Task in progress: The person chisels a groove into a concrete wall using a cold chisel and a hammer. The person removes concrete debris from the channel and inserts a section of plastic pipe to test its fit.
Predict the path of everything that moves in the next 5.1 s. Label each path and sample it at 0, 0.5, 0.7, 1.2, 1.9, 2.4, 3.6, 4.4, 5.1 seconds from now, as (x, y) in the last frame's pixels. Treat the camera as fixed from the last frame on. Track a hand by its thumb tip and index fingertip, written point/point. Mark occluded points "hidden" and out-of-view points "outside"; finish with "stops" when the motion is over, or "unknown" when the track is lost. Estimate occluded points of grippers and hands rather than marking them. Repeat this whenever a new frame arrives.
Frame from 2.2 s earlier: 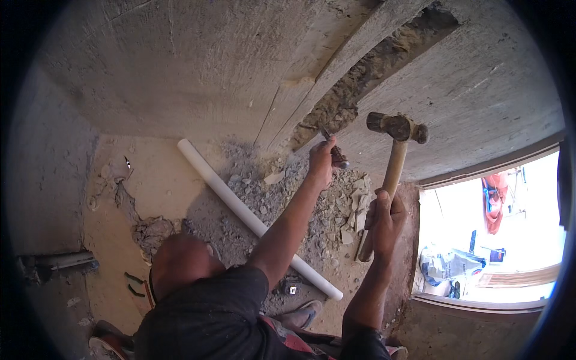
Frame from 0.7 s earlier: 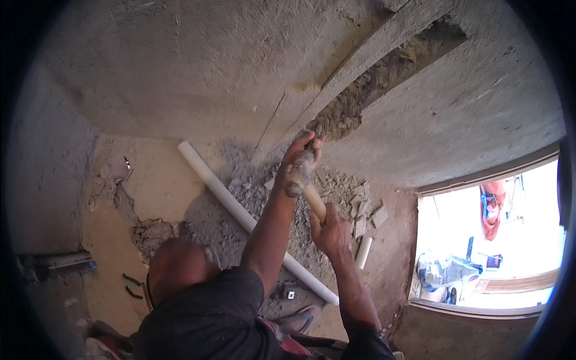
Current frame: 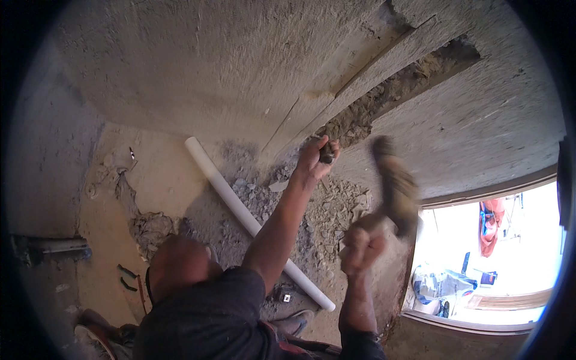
ball-peen hammer with wooden handle: (389, 205) (368, 195) (444, 276) (439, 238) (427, 276) (455, 258) (432, 230) (346, 244) (354, 267)
steel cold chisel: (325, 151) (330, 152) (337, 154) (335, 154) (339, 149) (340, 147) (345, 143) (353, 184) (324, 233)
short white plastic pipe section: (364, 261) (364, 261) (364, 261) (364, 261) (364, 261) (364, 261) (364, 261) (364, 261) (377, 257)
left hand: (324, 134)/(331, 140) (327, 134)/(334, 138) (330, 136)/(336, 140) (330, 138)/(334, 142) (330, 134)/(338, 136) (332, 134)/(338, 134) (333, 134)/(343, 133) (349, 178)/(352, 186) (313, 235)/(306, 230)
right hand: (354, 229)/(355, 226) (352, 213)/(354, 216) (409, 263)/(407, 243) (410, 245)/(400, 224) (396, 262)/(393, 233) (420, 259)/(416, 225) (399, 227)/(388, 217) (348, 255)/(354, 258) (361, 259)/(369, 256)

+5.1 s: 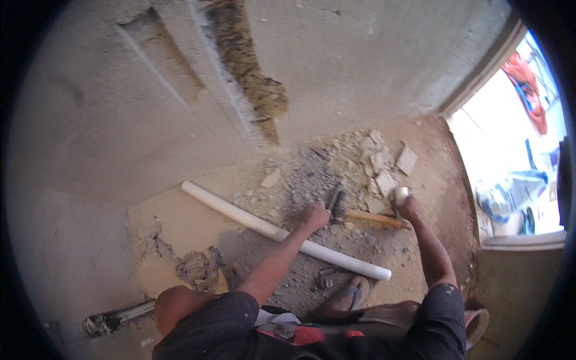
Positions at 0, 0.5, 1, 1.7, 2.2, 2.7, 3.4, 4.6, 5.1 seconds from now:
steel cold chisel: (331, 202) (319, 232) stops
short white plastic pipe section: (401, 200) (327, 136) (242, 94) (244, 91) (248, 95) (248, 95) (254, 97) (251, 100) (249, 102)
left hand: (328, 208)/(320, 207) (287, 116)/(286, 116) (237, 76)/(233, 72) (245, 92)/(245, 94) (244, 93)/(243, 94) (243, 95)/(244, 96) (246, 92)/(241, 86) (244, 92)/(243, 92) (243, 92)/(243, 93)
right hand: (398, 206)/(408, 199) (324, 154)/(335, 134) (250, 111)/(262, 89) (263, 111)/(271, 107) (266, 118)/(272, 113) (266, 119)/(272, 117) (266, 120)/(275, 115) (342, 167)/(345, 159) (364, 190)/(366, 183)

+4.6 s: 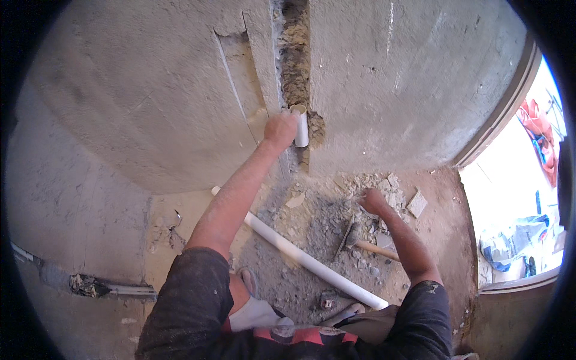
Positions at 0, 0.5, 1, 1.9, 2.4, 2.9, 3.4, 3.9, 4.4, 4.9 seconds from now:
ball-peen hammer with wooden handle: (369, 247) (369, 247) (369, 247) (369, 247) (369, 247) (369, 247) (355, 238) (351, 235) (363, 209) (355, 213)
steel cold chisel: (343, 239) (343, 239) (343, 239) (343, 239) (343, 239) (343, 239) (343, 239) (343, 239) (343, 239) (332, 229)
short white plastic pipe section: (300, 126) (298, 127) (299, 126) (298, 126) (296, 125) (298, 125) (294, 183) (308, 229) (321, 240) (316, 236)
left hand: (294, 118)/(293, 119) (294, 118)/(293, 119) (294, 123)/(293, 119) (277, 92)/(275, 84) (293, 115)/(290, 105) (303, 124)/(297, 122) (299, 176)/(295, 169) (312, 208)/(309, 216) (328, 224)/(323, 220) (346, 239)/(345, 238)
right hand: (360, 202)/(364, 195) (376, 226)/(379, 220) (368, 212)/(371, 207) (371, 210)/(374, 206) (367, 212)/(370, 206) (372, 228)/(376, 224) (369, 253)/(372, 245) (370, 250)/(375, 246) (385, 237)/(390, 237) (385, 235)/(389, 237)

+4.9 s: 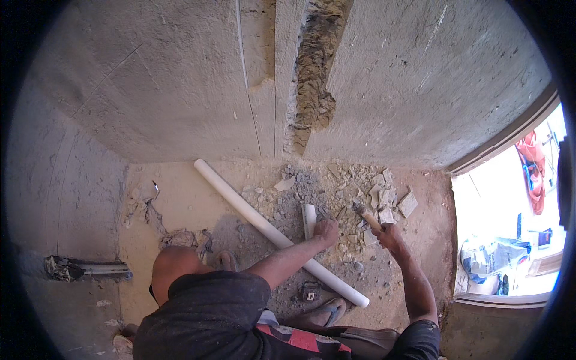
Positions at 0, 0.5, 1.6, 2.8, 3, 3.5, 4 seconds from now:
ball-peen hammer with wooden handle: (373, 221) (373, 213) (363, 213) (322, 213) (312, 251) (278, 273) (282, 282)
steel cold chisel: (330, 225) (335, 190) (322, 138) (318, 131) stops
left hand: (334, 230)/(332, 228) (336, 185)/(338, 194) (325, 122)/(331, 130) (326, 112)/(331, 122) (323, 111)/(328, 120) (321, 108)/(325, 117) (327, 105)/(329, 116)
right hand: (375, 231)/(379, 234) (374, 218)/(376, 225) (358, 219)/(367, 212) (330, 225)/(344, 208) (312, 254)/(323, 239) (300, 260)/(304, 244) (300, 271)/(306, 253)

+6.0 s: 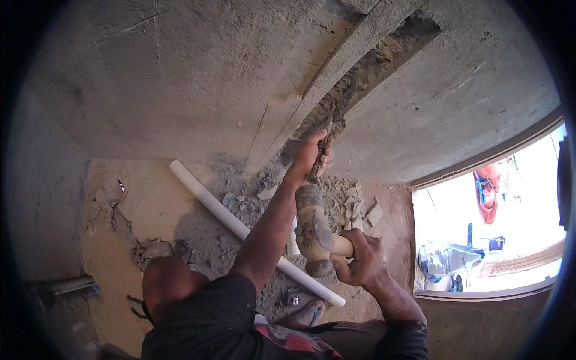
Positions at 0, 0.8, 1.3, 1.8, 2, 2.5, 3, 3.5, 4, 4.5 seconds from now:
ball-peen hammer with wooden handle: (339, 246) (335, 255) (376, 200) (372, 151) (381, 129) (386, 114) (404, 95) (415, 67) (348, 110) (386, 93)
steel cold chisel: (322, 148) (321, 150) (344, 153) (347, 136) (345, 129) (312, 113) (316, 106) (310, 102) (310, 110) (313, 98)
left hand: (325, 131)/(330, 142) (323, 127)/(329, 136) (335, 132)/(345, 136) (339, 125)/(351, 137) (340, 135)/(333, 130) (326, 114)/(323, 106) (328, 110)/(322, 102) stops
right hand: (328, 259)/(343, 240) (327, 261)/(339, 241) (354, 205)/(368, 193) (356, 154)/(361, 144) (360, 136)/(365, 130) (359, 129)/(379, 115) (385, 128)/(395, 115) (399, 123)/(411, 82) (358, 145)/(372, 118) (351, 128)/(372, 89)

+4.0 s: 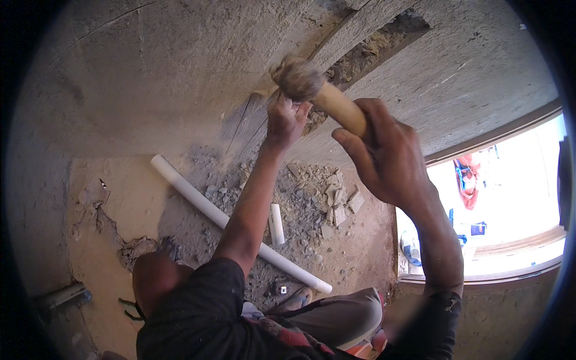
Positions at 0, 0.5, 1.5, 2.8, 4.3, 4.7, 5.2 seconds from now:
ball-peen hammer with wooden handle: (336, 104) (378, 93) (424, 66) (379, 179) (338, 194) (320, 206) (324, 215)
steel cold chisel: (293, 102) (297, 90) (296, 90) (306, 127) (283, 135) (286, 135) (289, 134)
left hand: (312, 101)/(307, 93) (313, 99)/(304, 92) (305, 94)/(295, 91) (297, 123)/(306, 121) (289, 128)/(290, 140) (295, 126)/(290, 138) (299, 123)/(295, 136)
right hand: (345, 138)/(358, 113) (343, 125)/(364, 88) (366, 99)/(384, 71) (376, 188)/(372, 195) (331, 210)/(336, 205) (314, 224)/(322, 217) (315, 228)/(323, 220)

